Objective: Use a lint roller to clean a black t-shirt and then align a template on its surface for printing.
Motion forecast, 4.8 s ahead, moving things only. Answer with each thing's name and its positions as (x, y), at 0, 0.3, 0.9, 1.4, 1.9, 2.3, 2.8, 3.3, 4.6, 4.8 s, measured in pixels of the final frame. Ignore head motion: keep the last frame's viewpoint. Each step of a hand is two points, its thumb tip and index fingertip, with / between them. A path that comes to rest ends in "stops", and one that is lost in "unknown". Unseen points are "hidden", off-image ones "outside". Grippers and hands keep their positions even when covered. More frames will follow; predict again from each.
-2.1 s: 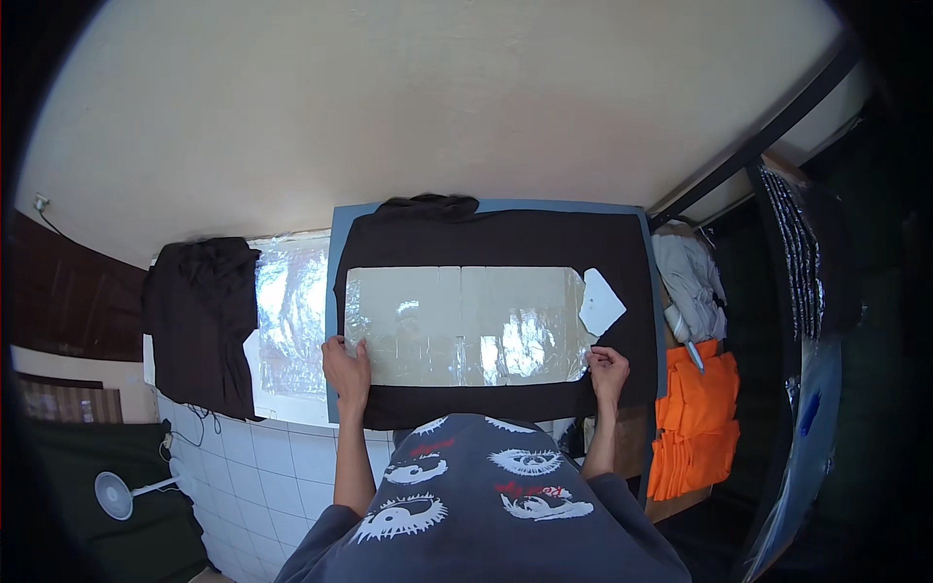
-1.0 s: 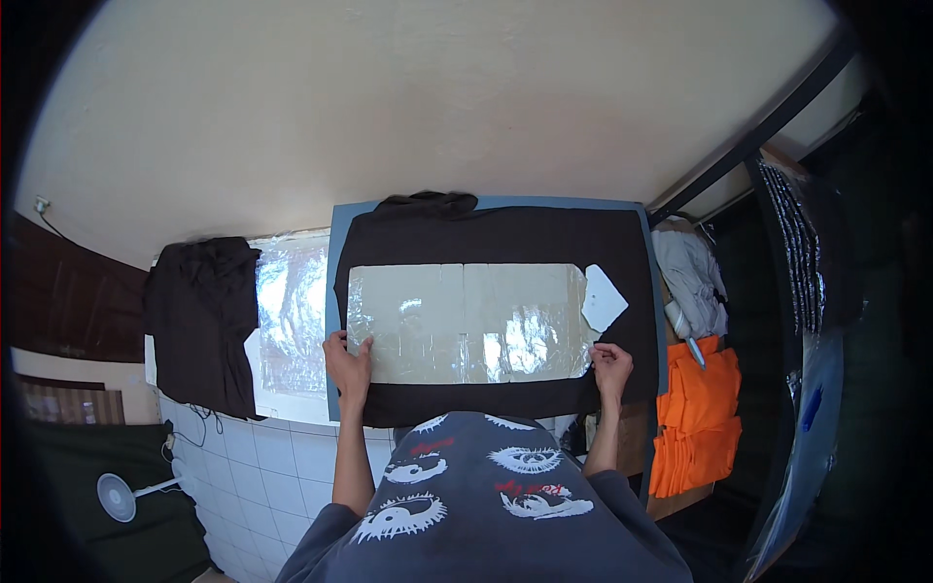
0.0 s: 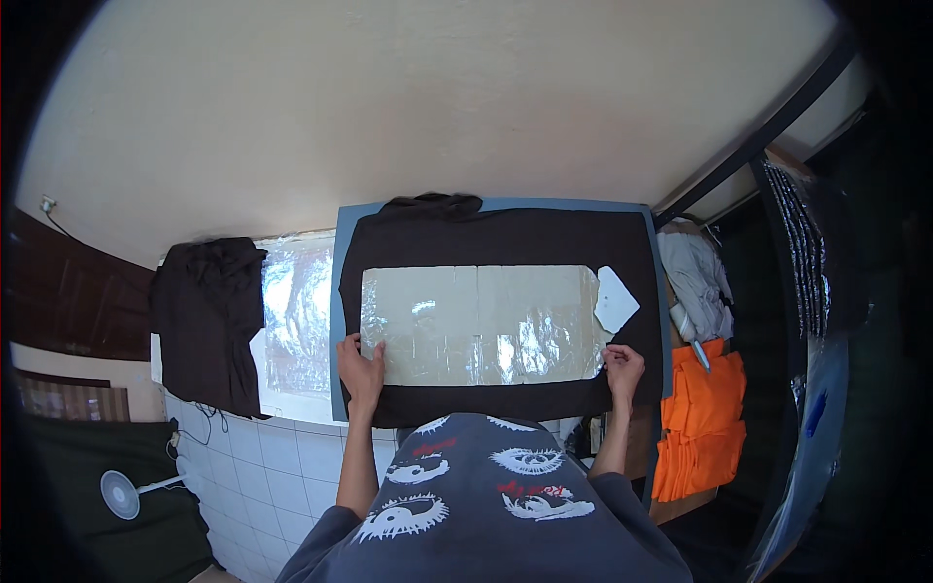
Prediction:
left hand: (380, 347)/(358, 338) (380, 348)/(360, 339) (382, 349)/(362, 339) (381, 347)/(362, 339) (384, 348)/(361, 337) (385, 349)/(362, 337) (385, 349)/(362, 337) (387, 350)/(362, 335) (418, 362)/(385, 319) (419, 364)/(385, 320)
right hand: (606, 352)/(607, 349) (607, 351)/(608, 349) (607, 352)/(609, 350) (608, 351)/(609, 349) (603, 336)/(631, 318) (623, 327)/(626, 326) (631, 335)/(624, 342) (630, 340)/(648, 330) (567, 351)/(595, 312) (567, 352)/(595, 313)

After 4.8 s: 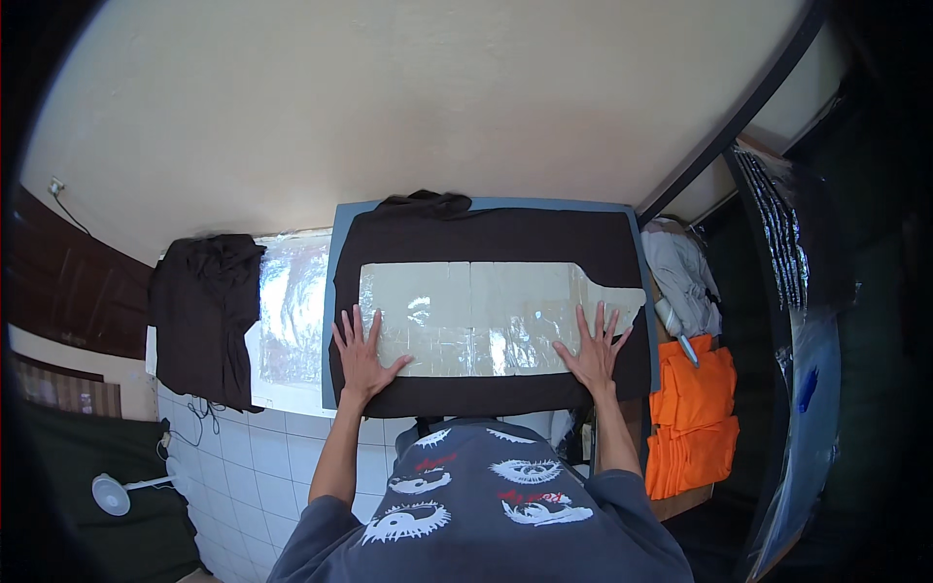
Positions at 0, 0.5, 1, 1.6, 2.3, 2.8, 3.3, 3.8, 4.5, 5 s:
right hand: (554, 347)/(581, 309) (554, 348)/(581, 310) (554, 347)/(581, 308) (554, 346)/(581, 308) (594, 363)/(637, 332) (630, 399)/(616, 392) (630, 401)/(622, 390) (653, 394)/(650, 411) (662, 351)/(659, 360) (654, 332)/(644, 322)

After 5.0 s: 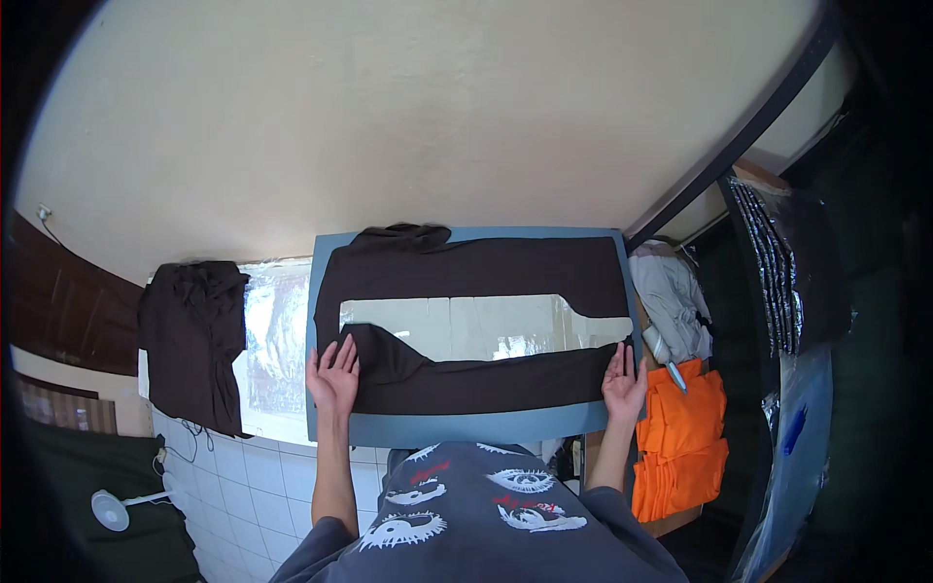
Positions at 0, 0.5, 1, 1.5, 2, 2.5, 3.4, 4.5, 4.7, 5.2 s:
left hand: (319, 348)/(336, 346) (422, 390)/(410, 381) (446, 371)/(442, 353) (440, 360)/(437, 355) (448, 360)/(438, 356) (446, 354)/(437, 353) (524, 406)/(512, 364) (350, 390)/(320, 367) (328, 377)/(301, 365) (365, 325)/(359, 338)
right hand: (642, 360)/(632, 350) (622, 377)/(639, 368) (628, 376)/(636, 363) (621, 349)/(631, 342) (622, 342)/(628, 342) (624, 338)/(629, 342) (555, 393)/(564, 364) (585, 383)/(600, 351) (587, 382)/(602, 352) (388, 393)/(393, 381)

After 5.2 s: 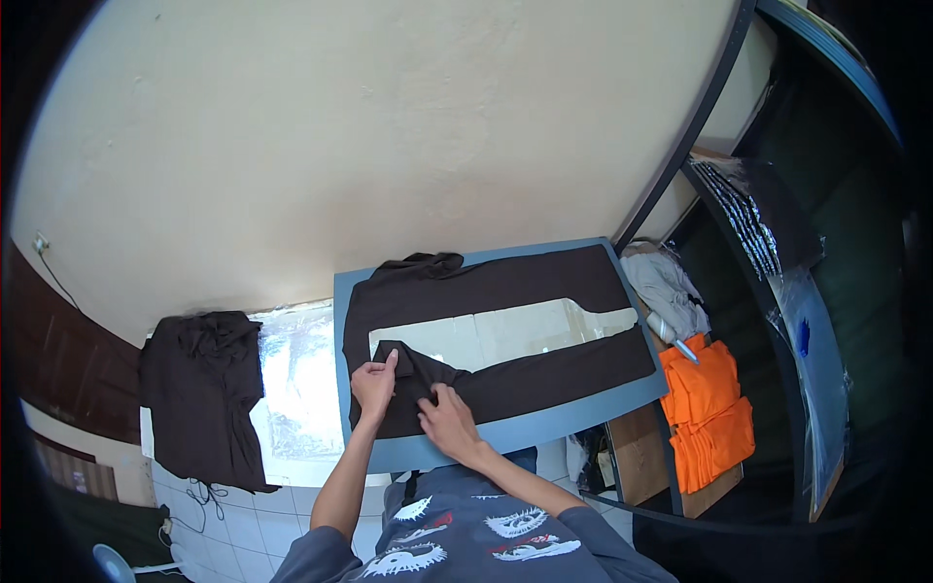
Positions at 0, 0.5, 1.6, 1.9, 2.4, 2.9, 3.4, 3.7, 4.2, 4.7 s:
left hand: (390, 357)/(384, 372) (387, 358)/(384, 362) (385, 383)/(378, 390) (375, 374)/(363, 372) (386, 377)/(385, 369) (391, 380)/(381, 362) (384, 369)/(364, 348) (381, 365)/(360, 347) (392, 373)/(368, 341) (400, 391)/(371, 343)
right hand: (423, 417)/(426, 405) (429, 404)/(426, 392) (449, 384)/(465, 369) (456, 374)/(465, 368) (450, 382)/(461, 366) (448, 387)/(447, 360) (456, 382)/(448, 368) (458, 375)/(453, 359) (453, 383)/(463, 351) (456, 393)/(467, 361)

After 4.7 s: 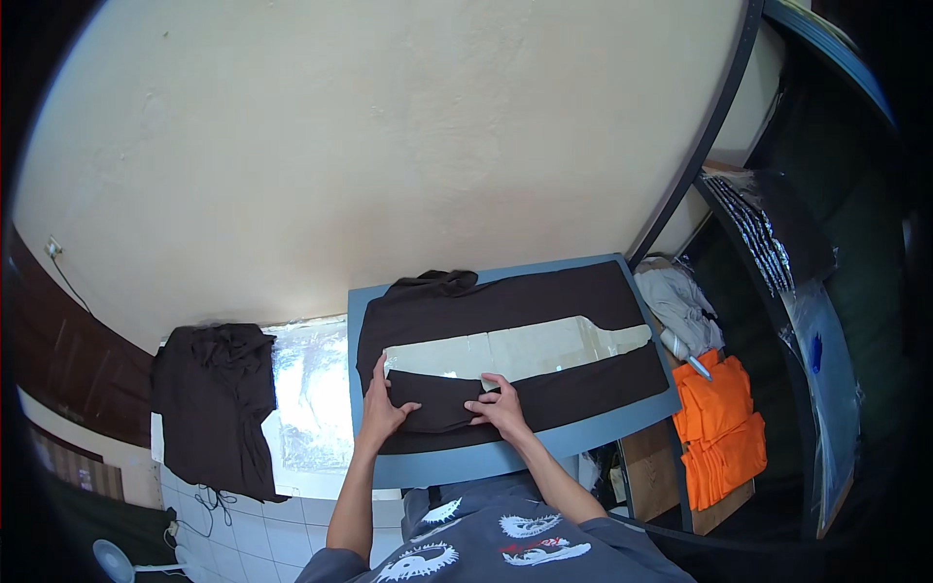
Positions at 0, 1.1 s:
left hand: (413, 406)/(384, 359) (444, 415)/(413, 385)
right hand: (468, 409)/(481, 377) (458, 427)/(470, 391)

